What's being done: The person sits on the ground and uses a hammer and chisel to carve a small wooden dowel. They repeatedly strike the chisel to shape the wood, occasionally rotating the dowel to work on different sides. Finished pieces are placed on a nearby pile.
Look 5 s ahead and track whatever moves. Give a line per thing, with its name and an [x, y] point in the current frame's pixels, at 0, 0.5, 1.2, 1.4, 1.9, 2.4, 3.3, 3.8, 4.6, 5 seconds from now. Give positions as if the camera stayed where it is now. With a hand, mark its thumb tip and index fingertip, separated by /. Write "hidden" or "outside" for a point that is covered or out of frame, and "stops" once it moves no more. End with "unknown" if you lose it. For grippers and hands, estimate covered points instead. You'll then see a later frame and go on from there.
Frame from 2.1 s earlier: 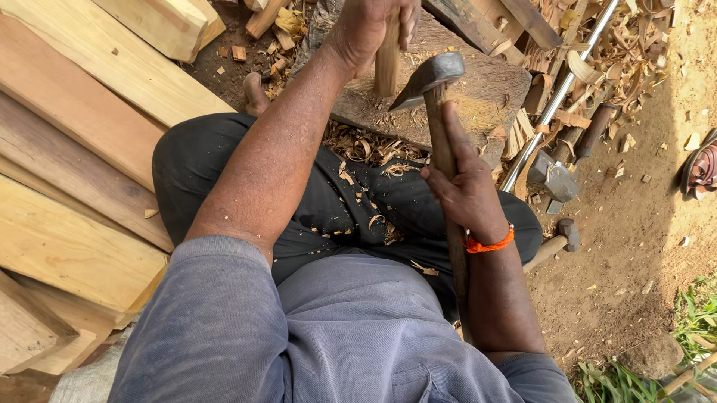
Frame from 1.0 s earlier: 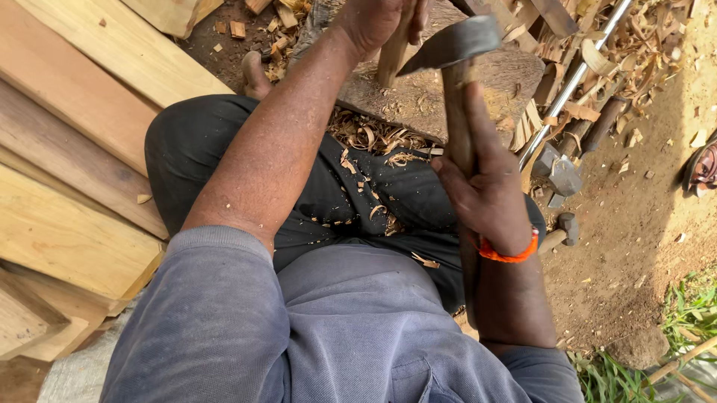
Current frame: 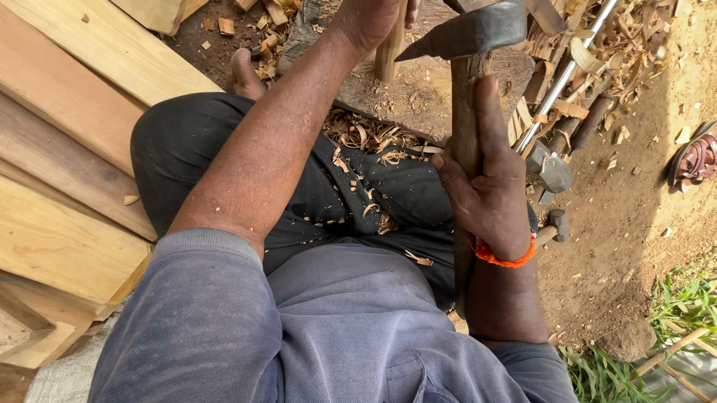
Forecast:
adze with long wooden handle: [466, 118] [452, 127] [460, 113] [454, 116] [471, 112] [470, 109] [481, 111] [476, 114] [437, 134] [508, 121]
right hand: [445, 161]/[489, 90] [438, 169]/[468, 93] [438, 159]/[476, 85] [430, 155]/[465, 80] [447, 154]/[491, 74] [443, 152]/[488, 80] [454, 161]/[501, 84] [451, 155]/[499, 84] [423, 163]/[449, 94] [467, 159]/[533, 80]

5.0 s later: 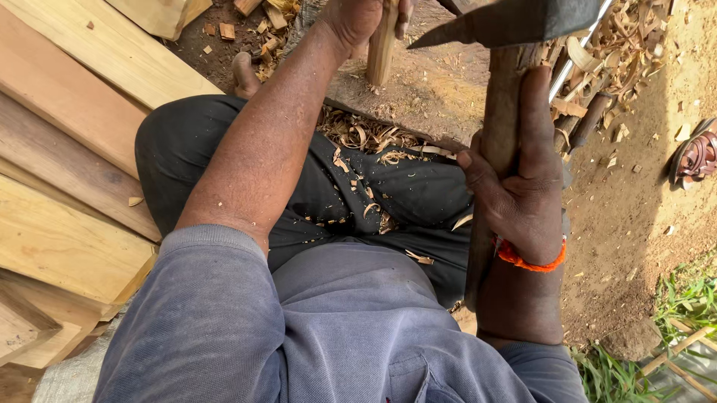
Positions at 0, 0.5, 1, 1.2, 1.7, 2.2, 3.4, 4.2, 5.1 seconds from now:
adze with long wooden handle: [502, 118] [479, 109] [455, 112] [442, 122] [456, 119] [476, 142] [513, 118] [506, 114] [496, 114]
small carved wooden dowel: [383, 45] [382, 42] [381, 40] [381, 39] [384, 34] [387, 17] [404, 54] [402, 52] [386, 41]
right hand: [462, 157]/[525, 78] [449, 151]/[500, 74] [435, 150]/[472, 80] [425, 152]/[456, 74] [429, 155]/[459, 75] [450, 165]/[489, 101] [483, 128]/[550, 74] [479, 120]/[548, 64] [473, 124]/[541, 73]

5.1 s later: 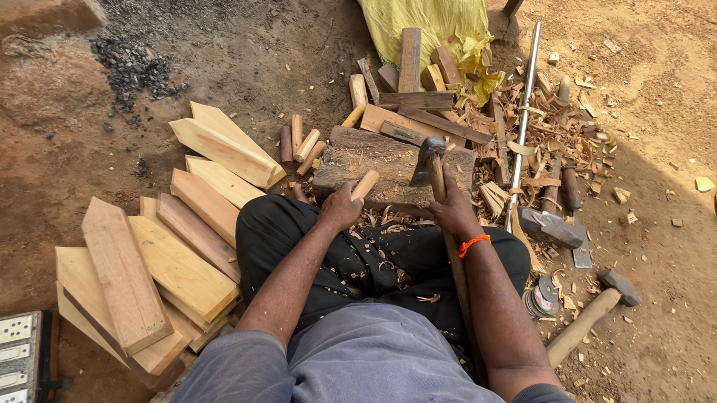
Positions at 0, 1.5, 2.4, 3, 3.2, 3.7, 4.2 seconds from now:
adze with long wooden handle: [439, 193] [446, 205] [440, 200] [440, 196] [438, 193] [436, 200] [442, 207]
small carved wooden dowel: [362, 188] [346, 199] hidden hidden hidden hidden [301, 123]
small rounded wooden dowel: [307, 144] [307, 144] [307, 144] [307, 144] [309, 141] [313, 132] [319, 121]
left hand: [360, 201]/[351, 182] [346, 190]/[359, 198] unknown
right hand: [428, 204]/[448, 160] [436, 222]/[441, 185] [429, 219]/[422, 181] [431, 217]/[420, 185] [430, 213]/[419, 178] [430, 219]/[416, 190] [436, 223]/[419, 193]

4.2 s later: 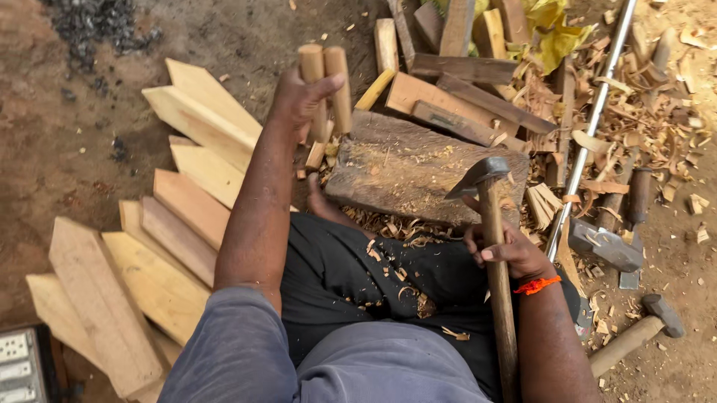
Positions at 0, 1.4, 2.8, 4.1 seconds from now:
adze with long wooden handle: [493, 229] [486, 222] [470, 216] [470, 216]
small carved wooden dowel: [315, 92] [352, 115] [340, 116] [358, 138]
small rounded wooden dowel: [338, 90] [370, 114] [366, 110] [383, 139]
left hand: [338, 84]/[329, 74] [371, 120]/[362, 93] [359, 102]/[354, 88] [376, 138]/[381, 123]
right hand: [484, 257]/[462, 199] [478, 251]/[467, 202] [383, 239]/[394, 194] [383, 165]/[390, 131]

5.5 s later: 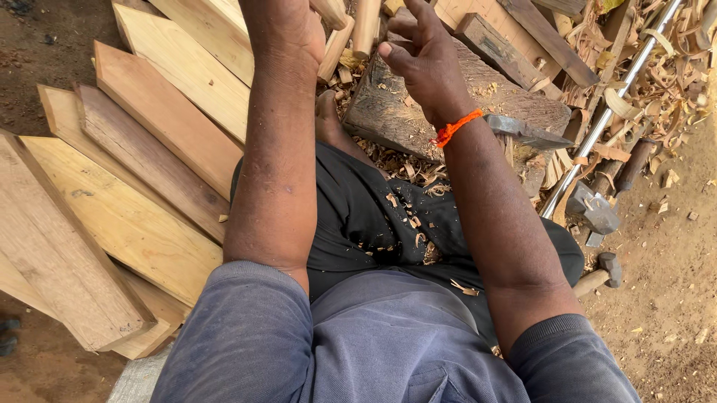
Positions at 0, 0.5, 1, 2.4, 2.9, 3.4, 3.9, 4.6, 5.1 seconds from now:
adze with long wooden handle: [506, 151] [498, 176] [498, 163] [502, 159] [495, 80] [441, 75] [547, 48] [449, 54] [430, 63]
small carved wooden dowel: hidden outside outside [348, 27] [371, 37] [363, 36] [371, 37] [368, 31] [371, 30]
right hand: [384, 46]/outside [483, 184]/[521, 145] [473, 191]/[502, 143] [485, 190]/[515, 123] [458, 119]/[508, 11] [434, 126]/[450, 45] [496, 110]/[579, 11] [440, 94]/outside [424, 106]/[430, 17]

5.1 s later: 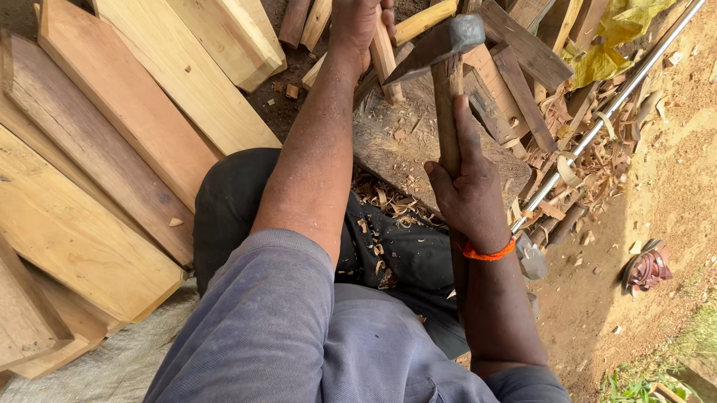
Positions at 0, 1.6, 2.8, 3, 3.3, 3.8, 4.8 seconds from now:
adze with long wooden handle: [449, 123] [463, 130] [455, 133] [456, 128] [636, 224] [686, 267] [671, 217]
small carved wooden dowel: [383, 54] [396, 91] [379, 43] [377, 37] [379, 45] [386, 47] [387, 40]
left hand: outside [490, 37]/[462, 20] unknown
right hand: [430, 160]/[464, 84] [541, 175]/[592, 119] [435, 209]/[476, 152] [441, 195]/[471, 128] [531, 247]/[676, 204] [564, 237]/[692, 202] [582, 218]/[661, 172]

